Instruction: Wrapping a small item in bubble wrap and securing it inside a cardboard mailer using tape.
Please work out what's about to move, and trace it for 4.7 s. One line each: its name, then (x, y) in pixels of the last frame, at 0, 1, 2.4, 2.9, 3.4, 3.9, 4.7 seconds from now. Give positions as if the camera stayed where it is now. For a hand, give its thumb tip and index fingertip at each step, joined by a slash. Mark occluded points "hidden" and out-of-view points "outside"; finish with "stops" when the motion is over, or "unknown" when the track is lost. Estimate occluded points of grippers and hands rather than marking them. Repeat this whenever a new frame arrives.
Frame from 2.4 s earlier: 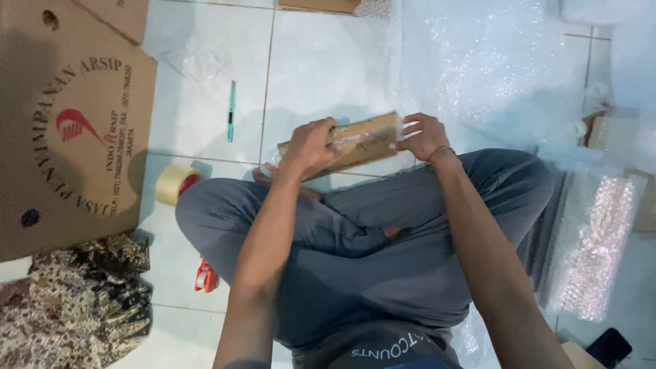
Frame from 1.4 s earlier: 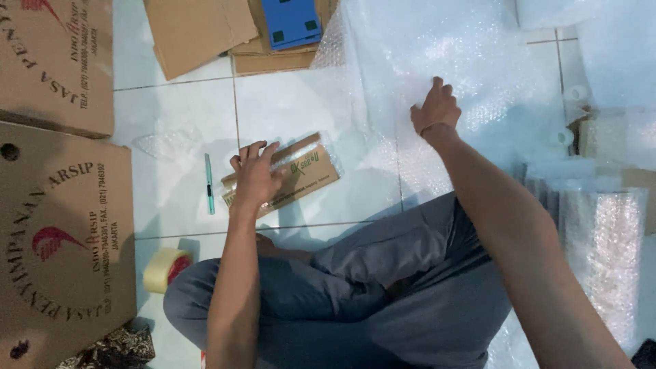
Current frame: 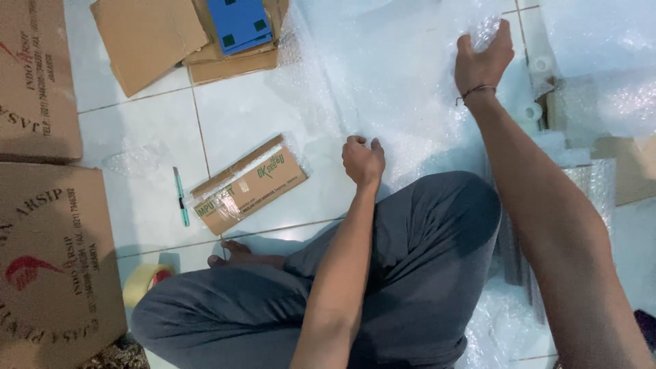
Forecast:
single bubble wrap sheet: hidden (355, 87) (366, 113) (176, 133) (175, 163) (206, 207) (290, 246)
stack of bubble wrap sheets: (410, 77) (456, 61) (553, 52) (426, 23) (395, 50) stops
left hand: (375, 142)/(365, 143) (381, 120)/(381, 92) (339, 93)/(340, 93) (75, 218)/(74, 181) (131, 277)/(113, 246) (152, 250)/(132, 195) (216, 278)/(213, 270)
right hand: (468, 36)/(483, 23) (505, 19)/outside outside (435, 37)/(460, 0) (370, 134)/(383, 83) (348, 142)/(323, 145) (391, 244)/(358, 229)

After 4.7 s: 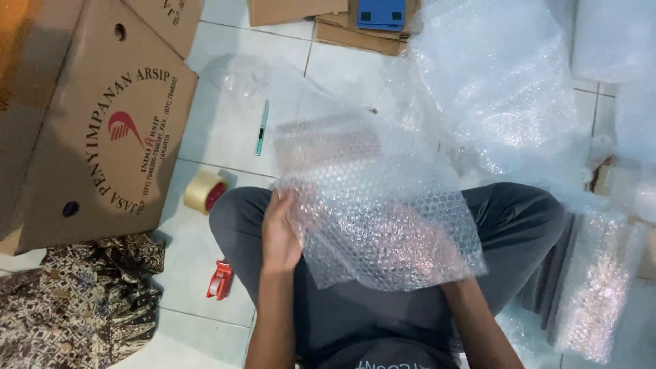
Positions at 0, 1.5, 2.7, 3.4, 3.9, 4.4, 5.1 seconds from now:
single bubble wrap sheet: (369, 195) (349, 38) (356, 113) (369, 112) (380, 102) (382, 98) (358, 89)
left hand: (295, 195)/(292, 188) (294, 33)/(294, 11) (317, 162)/(312, 142) (333, 76)/(323, 89) (368, 92)/(338, 80) (365, 86)/(338, 57) (306, 12)/outside
right hand: (454, 225)/(425, 206) (458, 15)/outside (394, 162)/(396, 155) (400, 198)/(409, 198) (391, 178)/(394, 188) (386, 178)/(397, 181) (394, 166)/(391, 172)

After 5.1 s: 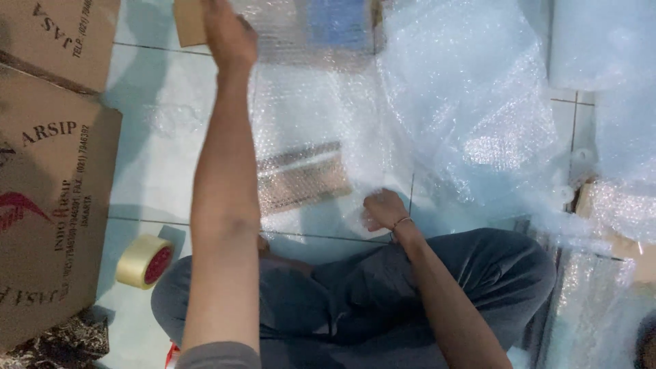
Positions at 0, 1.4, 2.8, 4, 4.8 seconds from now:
flat cardboard package with green print: (295, 179) (148, 212) (318, 196) (313, 191) (311, 183)
single bubble wrap sheet: (318, 113) (314, 143) (317, 150) (315, 148) (302, 137)
left hand: (236, 22)/outside (125, 234)/(93, 194) (293, 211)/(275, 179) (301, 224)/(300, 216) (285, 207)/(285, 189)
right hand: (369, 202)/(367, 205) (370, 198)/(380, 183) (367, 204)/(372, 169) (343, 225)/(345, 203) (344, 189)/(347, 184)

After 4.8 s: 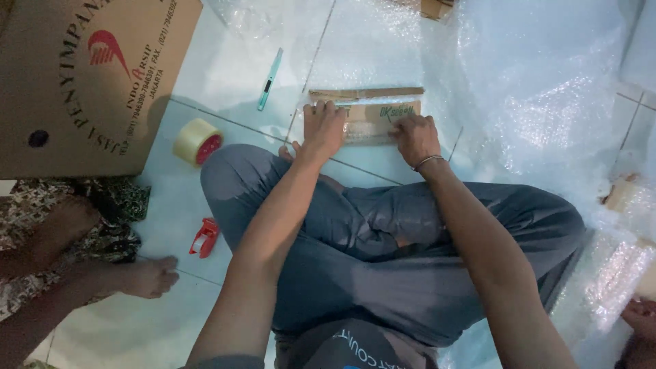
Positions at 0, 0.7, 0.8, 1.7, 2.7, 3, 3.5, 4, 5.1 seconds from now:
single bubble wrap sheet: (371, 67) (369, 67) (367, 62) (367, 61) (366, 52) stops
small red tape dispenser: (205, 238) (205, 238) (205, 238) (150, 210) (365, 130) (367, 129) (369, 125) (368, 122) (341, 107)
small piece of clear tape: hidden hidden hidden hidden hidden hidden hidden (395, 126) (413, 115)
left hand: (335, 130)/(338, 114) (345, 135)/(346, 126) (346, 134)/(343, 122) (167, 219)/(137, 223) (349, 141)/(361, 110) (349, 139)/(357, 108) (351, 132)/(354, 114) (351, 130)/(357, 112) (333, 125)/(332, 93)
right hand: (392, 131)/(396, 127) (376, 148)/(379, 128) (376, 144)/(378, 126) (374, 136)/(376, 122) (376, 128)/(378, 124) (382, 127)/(382, 129) (389, 127)/(394, 137) (391, 124)/(396, 134) (434, 105)/(429, 118)

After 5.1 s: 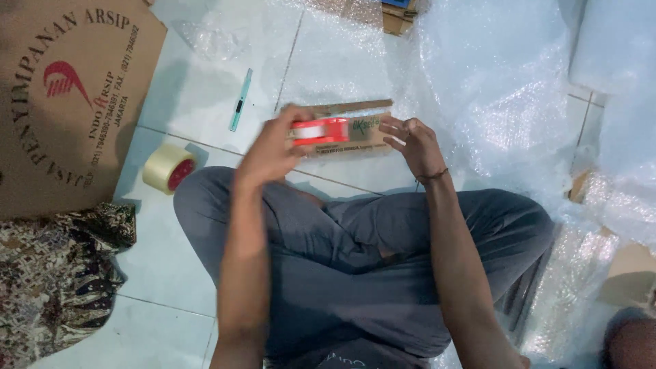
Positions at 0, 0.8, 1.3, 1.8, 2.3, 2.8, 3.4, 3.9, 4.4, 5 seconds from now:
small red tape dispenser: (320, 131) (179, 272) stops
small piece of clear tape: (391, 131) (399, 143) (378, 149) (370, 160) (325, 143) (315, 169) (327, 148) (330, 141) stops
left hand: (314, 149)/(310, 119) (164, 247)/(142, 245) (377, 143)/(379, 149) (369, 150)/(368, 160) (325, 143)/(325, 151) (334, 172)/(321, 170) (329, 152)/(328, 149) (330, 140)/(331, 139) stops
right hand: (410, 121)/(406, 134) (407, 147)/(405, 146) (390, 161)/(388, 159) (375, 164)/(369, 165) (345, 192)/(350, 143) (344, 154)/(345, 147) (342, 150)/(344, 152) (334, 153)/(344, 153) (330, 151)/(341, 151) (334, 151)/(349, 144)

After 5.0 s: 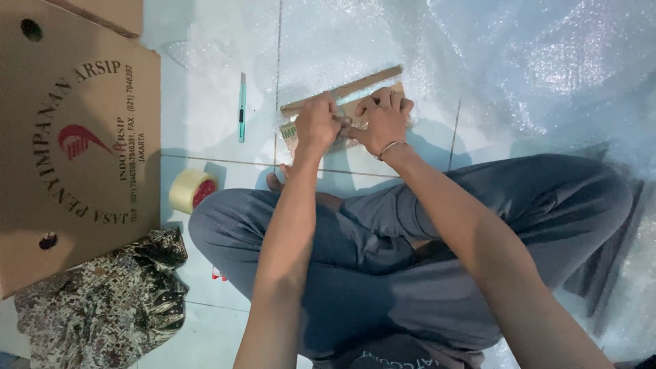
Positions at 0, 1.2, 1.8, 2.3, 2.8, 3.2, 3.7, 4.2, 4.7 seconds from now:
flat cardboard package with green print: (344, 111) (346, 113) (354, 138) (357, 140) (358, 139) (352, 138) (353, 132) (347, 121) (348, 121)
single bubble wrap sheet: (336, 53) (318, 49) (338, 71) (343, 80) (344, 81) (338, 82) (337, 81) (337, 88) (339, 96)
stack of bubble wrap sheets: (523, 56) (523, 56) (523, 56) (523, 56) (523, 56) (549, 34) (543, 11) stops
left hand: (339, 120)/(335, 117) (335, 142)/(341, 119) (348, 154)/(347, 137) (338, 134)/(339, 114) (334, 134)/(334, 119) (333, 139)/(331, 114) (343, 158)/(351, 130) (331, 128)/(332, 111) (328, 117)/(324, 93)
right hand: (346, 129)/(361, 117) (375, 133)/(353, 104) (372, 143)/(376, 130) (374, 123)/(380, 102) (405, 103)/(408, 88) (432, 95)/(436, 75) (393, 151)/(370, 122) (374, 122)/(381, 102) (371, 102)/(372, 78)

